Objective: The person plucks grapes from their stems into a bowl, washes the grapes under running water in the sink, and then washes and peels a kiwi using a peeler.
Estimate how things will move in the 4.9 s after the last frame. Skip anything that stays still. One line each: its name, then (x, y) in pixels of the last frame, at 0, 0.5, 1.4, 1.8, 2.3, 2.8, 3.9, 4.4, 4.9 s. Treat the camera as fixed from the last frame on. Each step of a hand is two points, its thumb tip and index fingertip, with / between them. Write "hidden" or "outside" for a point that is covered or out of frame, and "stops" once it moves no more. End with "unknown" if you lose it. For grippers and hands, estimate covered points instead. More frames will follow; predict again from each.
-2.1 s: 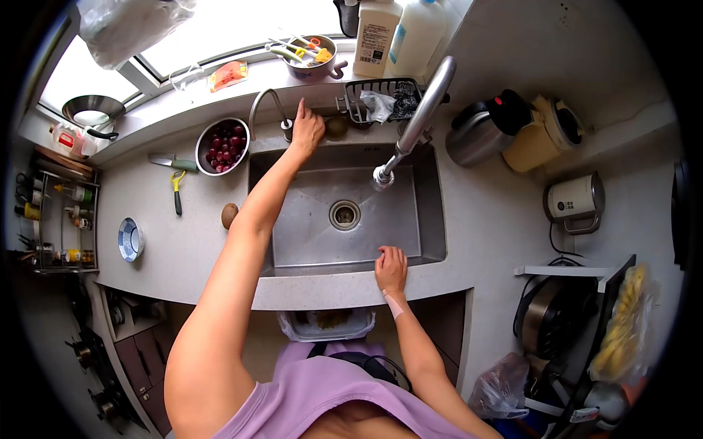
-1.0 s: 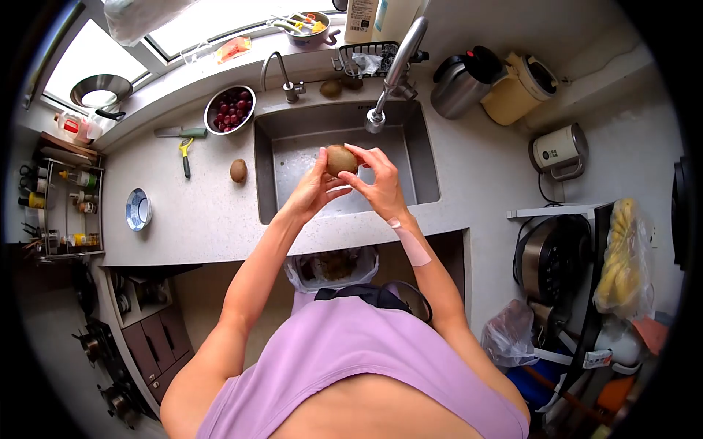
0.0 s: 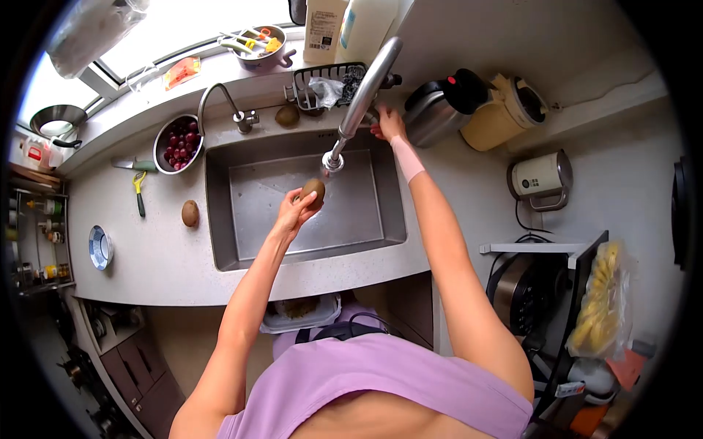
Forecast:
kiwi fruit: (313, 193) (325, 186) hidden hidden hidden hidden hidden (321, 176) (292, 204)
left hand: (314, 192)/(307, 187) (325, 182)/(320, 173) (319, 166)/(318, 172) (316, 169)/(334, 172) (321, 162)/(320, 160) (313, 167)/(321, 170) (317, 169)/(320, 165) (305, 168)/(327, 166) (298, 204)/(294, 201)
right hand: (380, 104)/(378, 114) (382, 108)/(373, 115) (327, 167)/(319, 168) (319, 167)/(317, 164) (324, 165)/(316, 166) (316, 168)/(311, 170) (317, 168)/(315, 165) (355, 166)/(363, 142) (352, 179)/(357, 162)

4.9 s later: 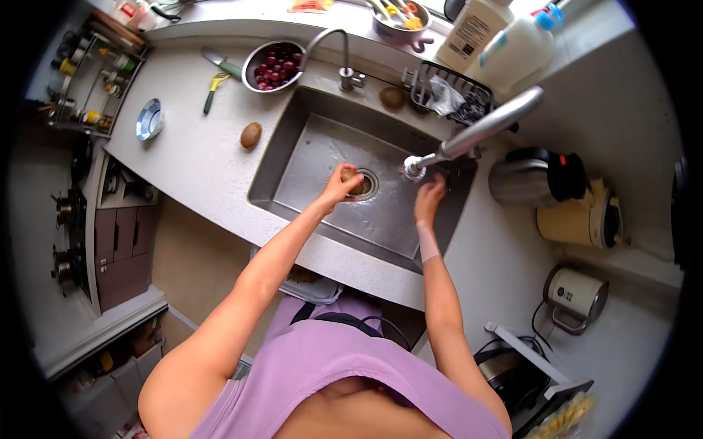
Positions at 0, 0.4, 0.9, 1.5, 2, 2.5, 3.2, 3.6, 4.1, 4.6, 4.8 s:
kiwi fruit: (353, 181) (339, 184) (317, 190) (280, 199) (274, 271) (255, 292) (252, 309) (253, 304) (241, 299) (246, 294) (248, 295)
yellow peeler with dark handle: (212, 92) (212, 92) (214, 86) (306, 207) (316, 292) (278, 300) (282, 297) (285, 298) (294, 293) (281, 295) (276, 294)
left hand: (358, 185)/(356, 180) (304, 197)/(299, 185) (308, 200)/(304, 183) (270, 183)/(289, 188) (275, 275)/(295, 264) (260, 297)/(266, 286) (248, 314)/(266, 296) (261, 326)/(265, 296) (247, 321)/(249, 294) (243, 306)/(253, 278) (246, 309)/(254, 280)
right hand: (420, 192)/(433, 179) (289, 153)/(288, 145) (211, 98)/(226, 79) (293, 217)/(306, 203) (304, 289)/(310, 277) (276, 309)/(284, 301) (269, 314)/(276, 308) (266, 311)/(269, 306) (282, 305)/(286, 301) (271, 304)/(272, 296) (263, 299)/(265, 293)

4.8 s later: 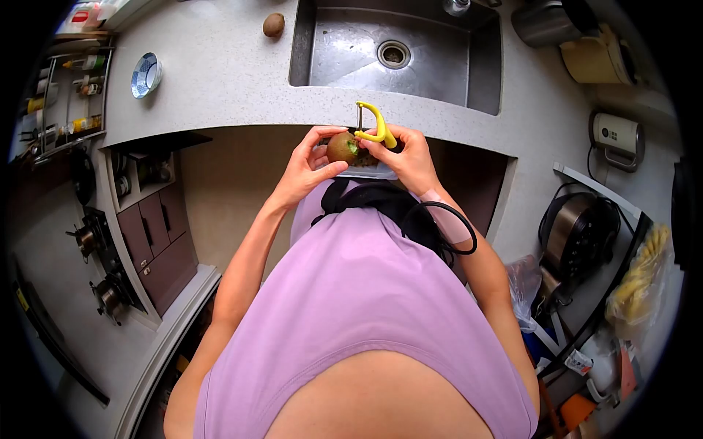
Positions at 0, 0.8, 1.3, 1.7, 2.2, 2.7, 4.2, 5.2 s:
kiwi fruit: (343, 148) (342, 151) (343, 152) (344, 150) (339, 147) (312, 136) (334, 144) (341, 143)
yellow peeler with dark handle: (379, 130) (368, 133) (381, 127) (381, 128) (392, 123) (382, 146) (372, 123) (380, 120)
left hand: (347, 164)/(343, 131) (354, 165)/(345, 134) (351, 171)/(348, 134) (351, 167)/(347, 131) (342, 160)/(339, 126) (317, 145)/(315, 117) (350, 157)/(341, 125) (353, 157)/(349, 126)
right hand: (365, 143)/(362, 139) (367, 148)/(374, 142) (363, 148)/(366, 147) (362, 144)/(359, 143) (374, 135)/(369, 136) (380, 157)/(384, 152) (357, 136)/(362, 133) (361, 137)/(363, 136)

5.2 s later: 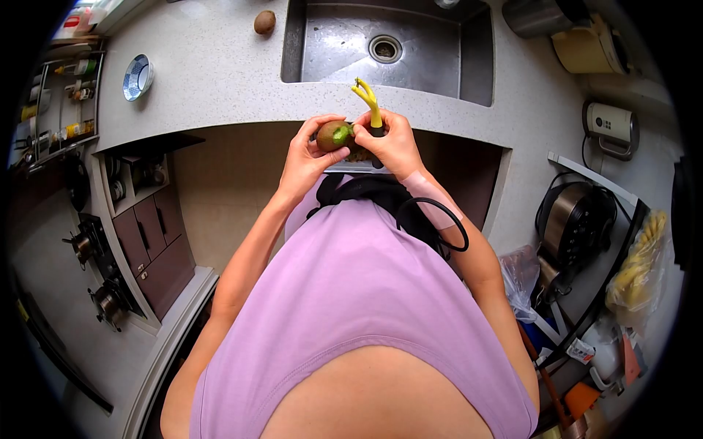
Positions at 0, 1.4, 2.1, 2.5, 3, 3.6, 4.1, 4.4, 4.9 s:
kiwi fruit: (335, 136) (334, 147) (329, 143) (330, 149) (332, 150) (334, 145) (333, 133) (329, 134) (315, 135)
yellow peeler with dark handle: (373, 112) (360, 122) (380, 116) (364, 119) (358, 122) (371, 119) (373, 113) (376, 114) (357, 133)
left hand: (348, 150)/(343, 119) (338, 162)/(337, 134) (327, 156)/(330, 125) (327, 150)/(334, 131) (330, 150)/(334, 134) (325, 147)/(339, 126) (346, 154)/(336, 112) (342, 152)/(334, 112) (326, 154)/(322, 115)
right hand: (355, 130)/(357, 129) (357, 142)/(361, 135) (362, 132)/(360, 129) (351, 137)/(354, 132) (353, 142)/(359, 133) (354, 135)/(353, 136) (355, 122)/(350, 120) (362, 120)/(354, 119) (356, 148)/(354, 144)

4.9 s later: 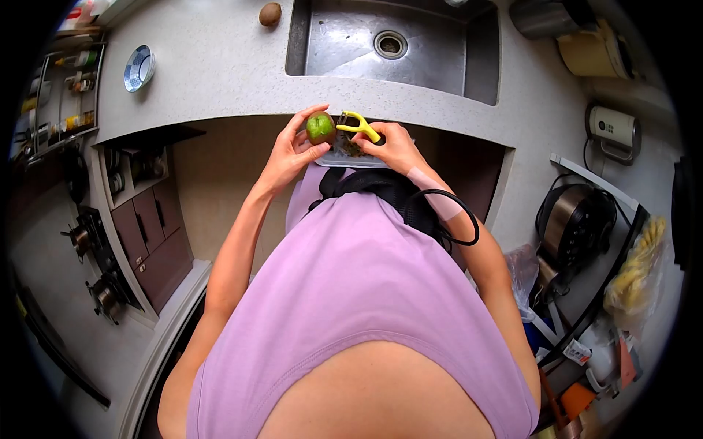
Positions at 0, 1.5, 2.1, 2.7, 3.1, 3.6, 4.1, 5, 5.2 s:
kiwi fruit: (321, 128) (338, 143) (341, 142) (324, 124) (302, 112) (290, 111) (310, 88) (323, 68) (321, 65)
yellow peeler with dark handle: (362, 128) (360, 122) (366, 118) (357, 114) (374, 114) (362, 133) (354, 85) (359, 68) (356, 67)
left hand: (332, 149)/(328, 109) (341, 162)/(343, 126) (342, 164)/(344, 120) (344, 144)/(324, 104) (313, 126)/(302, 94) (275, 112)/(300, 88) (295, 87)/(326, 65) (301, 64)/(334, 42) (297, 59)/(334, 39)
right hand: (361, 143)/(359, 139) (360, 134)/(363, 124) (359, 134)/(360, 131) (350, 130)/(344, 132) (361, 130)/(362, 132) (362, 142)/(367, 135) (352, 119)/(345, 71) (352, 99)/(356, 47) (349, 98)/(357, 50)

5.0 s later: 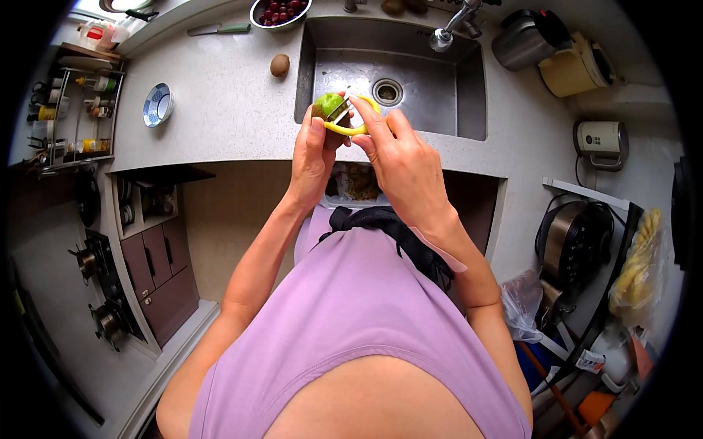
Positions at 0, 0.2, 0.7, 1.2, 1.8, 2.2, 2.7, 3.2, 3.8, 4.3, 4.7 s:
kiwi fruit: (331, 117) (329, 115) (335, 101) (335, 93) (332, 81) (332, 84) (329, 85) (323, 83) (332, 117) (312, 125) (324, 122)
yellow peeler with dark handle: (359, 117) (356, 116) (360, 107) (358, 106) (352, 100) (352, 103) (352, 108) (353, 114) (362, 131) (364, 174) (354, 113)
left hand: (314, 114)/(338, 95) (311, 110)/(338, 92) (313, 94)/(349, 84) (313, 86)/(347, 78) (303, 70)/(343, 74) (303, 72)/(344, 78) (303, 76)/(343, 75) (292, 77)/(328, 73) (305, 104)/(340, 104) (285, 111)/(321, 104) (299, 107)/(338, 102)
right hand: (354, 143)/(356, 100) (352, 142)/(357, 102) (358, 127)/(361, 91) (355, 124)/(366, 95) (352, 119)/(359, 87) (352, 124)/(359, 92) (346, 126)/(356, 101) (350, 128)/(356, 106) (352, 137)/(363, 96) (361, 188)/(358, 160) (350, 135)/(356, 99)

